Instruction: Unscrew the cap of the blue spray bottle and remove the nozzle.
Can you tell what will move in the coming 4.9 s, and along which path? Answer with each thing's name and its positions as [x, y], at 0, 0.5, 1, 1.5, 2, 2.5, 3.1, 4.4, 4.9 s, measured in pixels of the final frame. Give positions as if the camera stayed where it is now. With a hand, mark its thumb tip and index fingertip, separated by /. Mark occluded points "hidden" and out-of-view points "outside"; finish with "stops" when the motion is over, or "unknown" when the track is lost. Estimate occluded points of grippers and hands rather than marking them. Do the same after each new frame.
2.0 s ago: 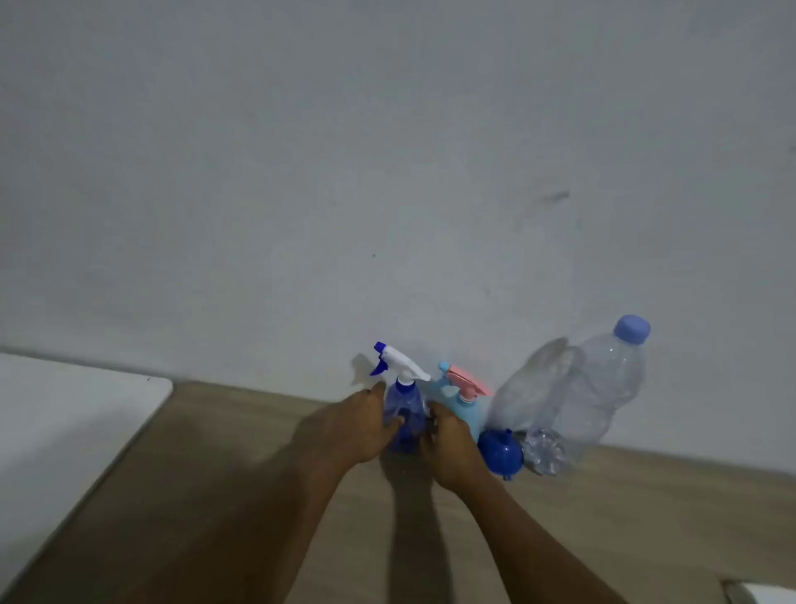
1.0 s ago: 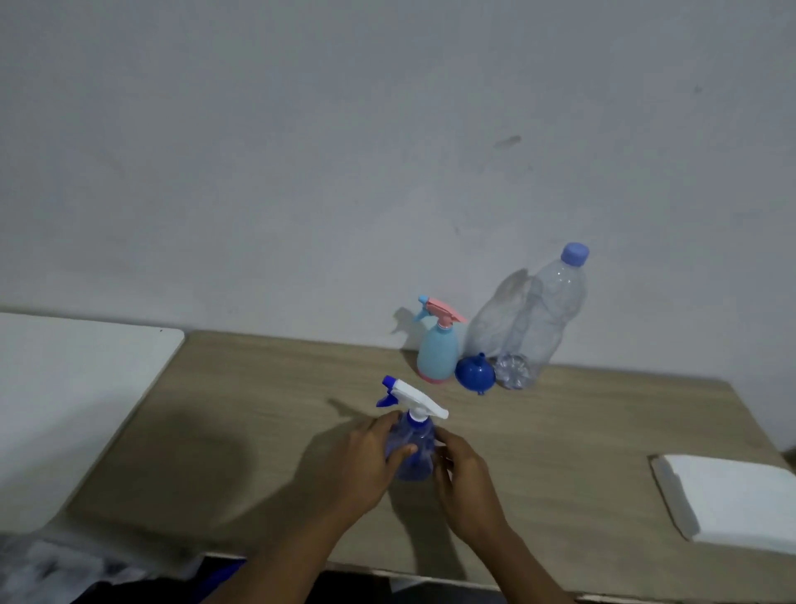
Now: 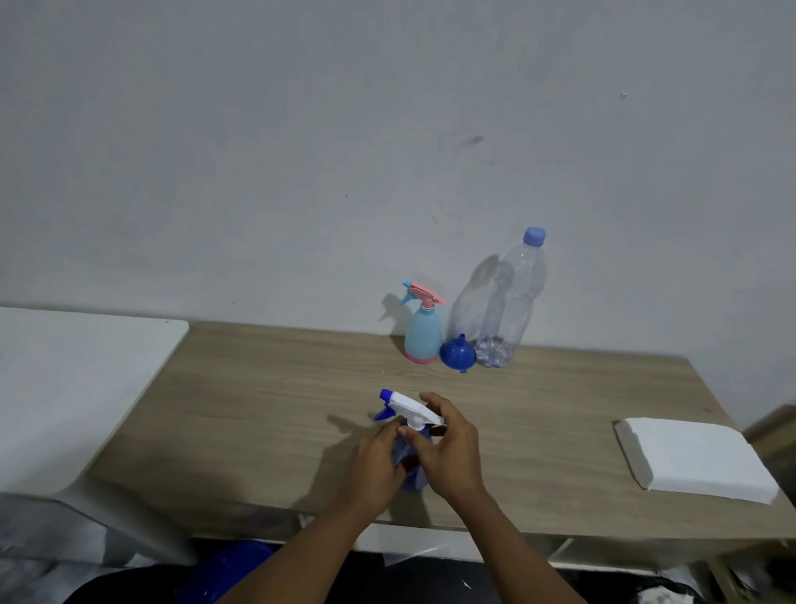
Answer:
white and blue spray nozzle: [412, 408] [409, 409] [409, 408] [409, 412] [409, 410] [409, 409] [407, 405] [483, 354] [462, 416]
left hand: [414, 456]/[416, 436] [407, 450]/[414, 431] [404, 455]/[410, 425] [396, 457]/[411, 427] [398, 462]/[409, 431] [400, 456]/[411, 427] [407, 454]/[414, 423] [421, 454]/[406, 416] [416, 459]/[406, 417]
right hand: [403, 429]/[417, 397] [407, 427]/[437, 380] [407, 435]/[413, 412] [414, 434]/[411, 415] [402, 434]/[417, 412] [412, 431]/[410, 412] [406, 427]/[414, 416] [486, 371]/[492, 378] [471, 424]/[473, 426]

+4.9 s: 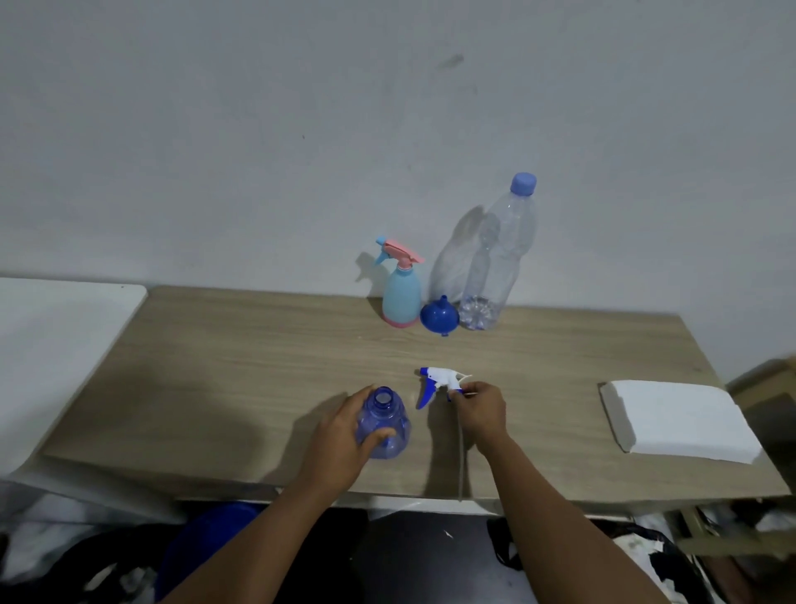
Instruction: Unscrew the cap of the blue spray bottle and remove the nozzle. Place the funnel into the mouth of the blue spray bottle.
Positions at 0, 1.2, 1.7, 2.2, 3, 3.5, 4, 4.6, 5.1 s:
translucent blue spray bottle: [383, 423] [381, 404] [381, 404] [381, 400] [386, 406] [386, 410] [381, 409] [376, 403] [376, 403]
blue plastic funnel: [439, 316] [433, 311] [433, 342] [435, 343] [392, 355] [378, 361] stops
left hand: [388, 433]/[378, 389] [386, 402]/[374, 360] [386, 405]/[372, 363] [386, 403]/[372, 363] [381, 407]/[379, 374] [373, 412]/[376, 384] [384, 422]/[361, 392] [516, 302]/[491, 281] [539, 251]/[499, 212]
right hand: [450, 392]/[453, 393] [438, 303]/[441, 307] [425, 350]/[447, 334] [433, 341]/[441, 336] [354, 384]/[389, 327] [356, 400]/[381, 318] [386, 400]/[426, 311] [543, 276]/[545, 267] [564, 250]/[552, 230]

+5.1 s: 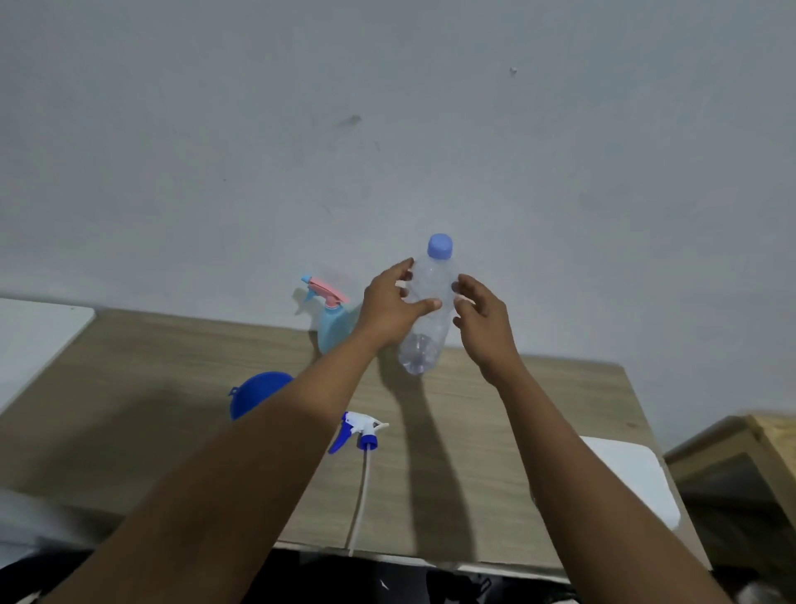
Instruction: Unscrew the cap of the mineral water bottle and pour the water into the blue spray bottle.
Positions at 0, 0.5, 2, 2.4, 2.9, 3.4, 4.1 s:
large clear water bottle: [428, 311] [436, 423] [426, 442] [425, 440] [425, 439] [427, 434] [423, 429]
light blue bottle cap: [440, 245] [455, 355] [438, 381] [438, 379] [443, 383] [473, 491] hidden
left hand: [438, 300]/[407, 259] [455, 425]/[422, 365] [457, 436]/[419, 373] [452, 436]/[418, 375] [454, 437]/[416, 373] [455, 440]/[418, 375] [462, 445]/[418, 382]
right hand: [460, 300]/[453, 279] [484, 434]/[476, 386] [433, 379]/[428, 354] [425, 380]/[436, 363] [425, 385]/[443, 363] [463, 491]/[469, 484] [409, 459]/[448, 409]

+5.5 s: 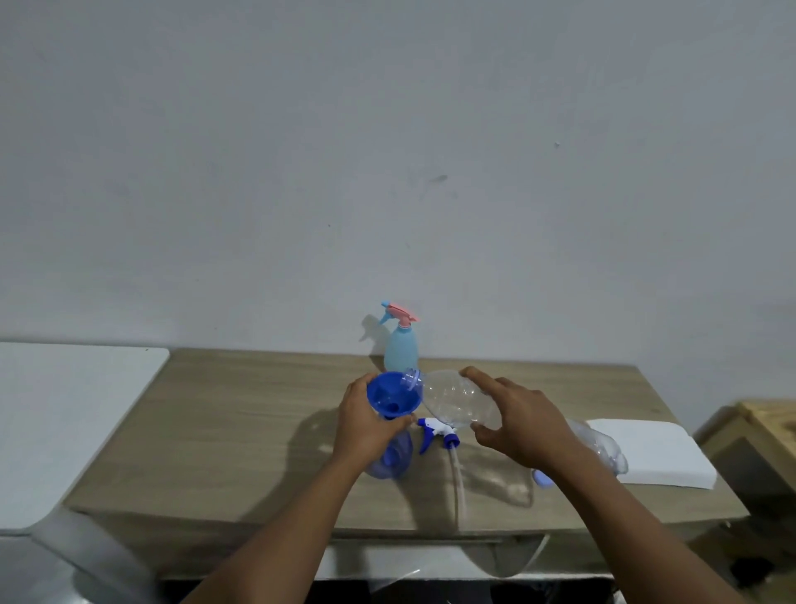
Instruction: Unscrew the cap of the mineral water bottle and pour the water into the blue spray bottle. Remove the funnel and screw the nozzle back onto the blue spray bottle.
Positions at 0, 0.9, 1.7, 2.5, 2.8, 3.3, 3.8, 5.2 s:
translucent blue spray bottle: [391, 451] [390, 449] [390, 448] [392, 449] [393, 448] [394, 447] [393, 446] [377, 430]
blue plastic funnel: [393, 395] [395, 392] [395, 392] [395, 393] [396, 392] [396, 394] [395, 394] [432, 463]
large clear water bottle: [510, 420] [539, 393] [542, 381] [517, 397] stops
left hand: [416, 419]/[384, 378] [413, 415]/[383, 372] [414, 416]/[387, 373] [412, 418]/[383, 374] [414, 416]/[383, 374] [417, 419]/[377, 368] [395, 421]/[359, 370] [384, 419]/[374, 405]
right hand: [468, 420]/[463, 363] [485, 397]/[462, 347] [492, 392]/[462, 349] [508, 389]/[535, 347] [509, 394]/[545, 361] [513, 384]/[564, 359] [377, 419]/[406, 361] [412, 488]/[433, 444]

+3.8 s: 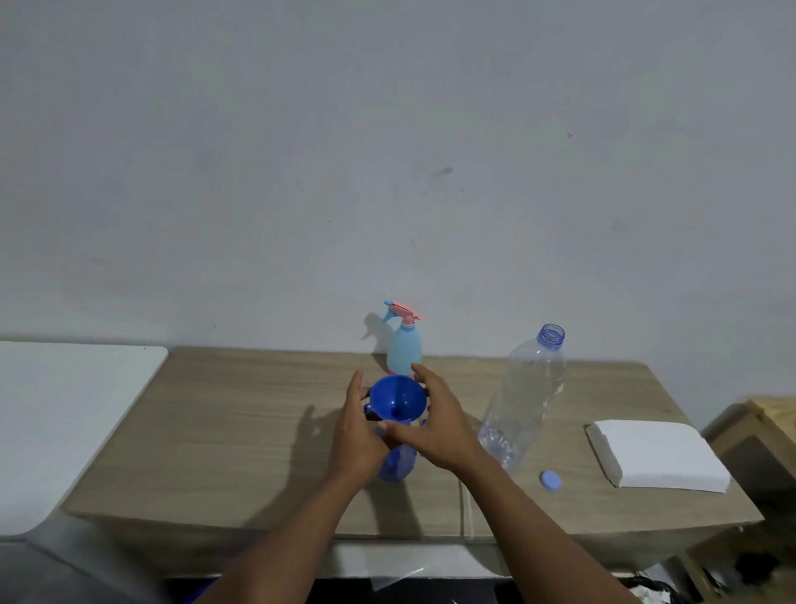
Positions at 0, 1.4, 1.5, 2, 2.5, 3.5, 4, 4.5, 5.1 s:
translucent blue spray bottle: [397, 453] [379, 436] [379, 436] [379, 434] [379, 434] [379, 439] stops
white and blue spray nozzle: [445, 429] [445, 429] [445, 429] [445, 429] [439, 426] [406, 302] [389, 360] [374, 398] [377, 396]
blue plastic funnel: [398, 400] [435, 464] [425, 468] [414, 479] stops
left hand: [398, 426]/[361, 373] [387, 424]/[376, 409] [386, 424]/[376, 408] [386, 423]/[377, 407] [387, 424]/[377, 408] [389, 424]/[378, 410] [388, 424]/[382, 412] [373, 444]/[375, 419] [379, 433]/[374, 406]
right hand: [379, 426]/[410, 365] [416, 495]/[437, 448] [419, 498]/[426, 448] [401, 513]/[421, 450] [443, 444]/[434, 423] [405, 326]/[418, 312] [385, 379]/[398, 368] [375, 417]/[384, 409] [376, 415]/[383, 400]

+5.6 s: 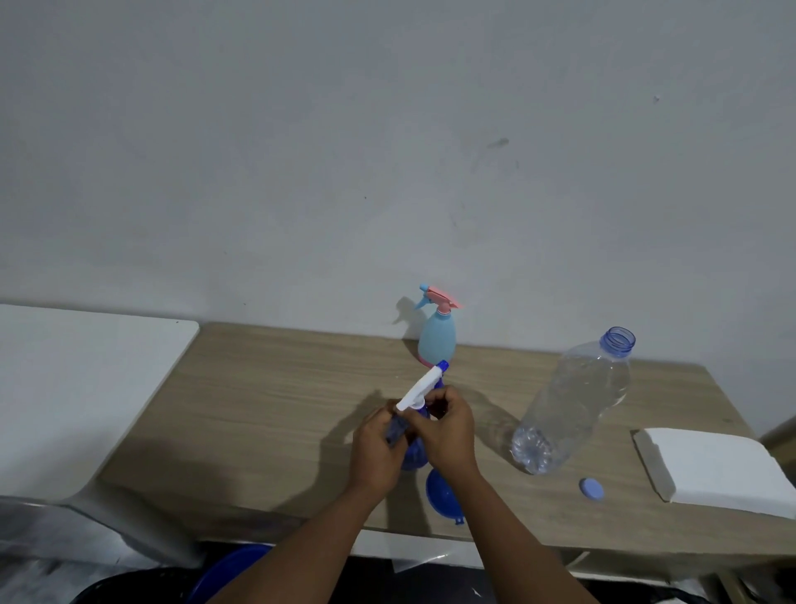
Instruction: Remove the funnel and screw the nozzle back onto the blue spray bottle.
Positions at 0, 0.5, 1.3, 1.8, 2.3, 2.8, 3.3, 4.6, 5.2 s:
translucent blue spray bottle: [410, 441] [410, 439] [406, 438] [403, 433] [405, 437] [408, 433] [409, 416] [505, 498] [396, 354]
white and blue spray nozzle: [422, 387] [422, 385] [421, 386] [420, 385] [421, 385] [424, 384] [440, 353] [487, 390] [395, 308]
left hand: [411, 430]/[413, 406] [408, 429]/[413, 408] [403, 429]/[408, 405] [401, 425]/[409, 406] [416, 426]/[411, 404] [411, 435]/[407, 408] [364, 481]/[325, 431] stops
right hand: [401, 412]/[421, 401] [403, 413]/[418, 394] [408, 410]/[413, 399] [407, 405]/[410, 398] [407, 406]/[408, 396] [404, 405]/[438, 379] [430, 354]/[421, 364] [481, 382]/[490, 397] [401, 318]/[401, 318]

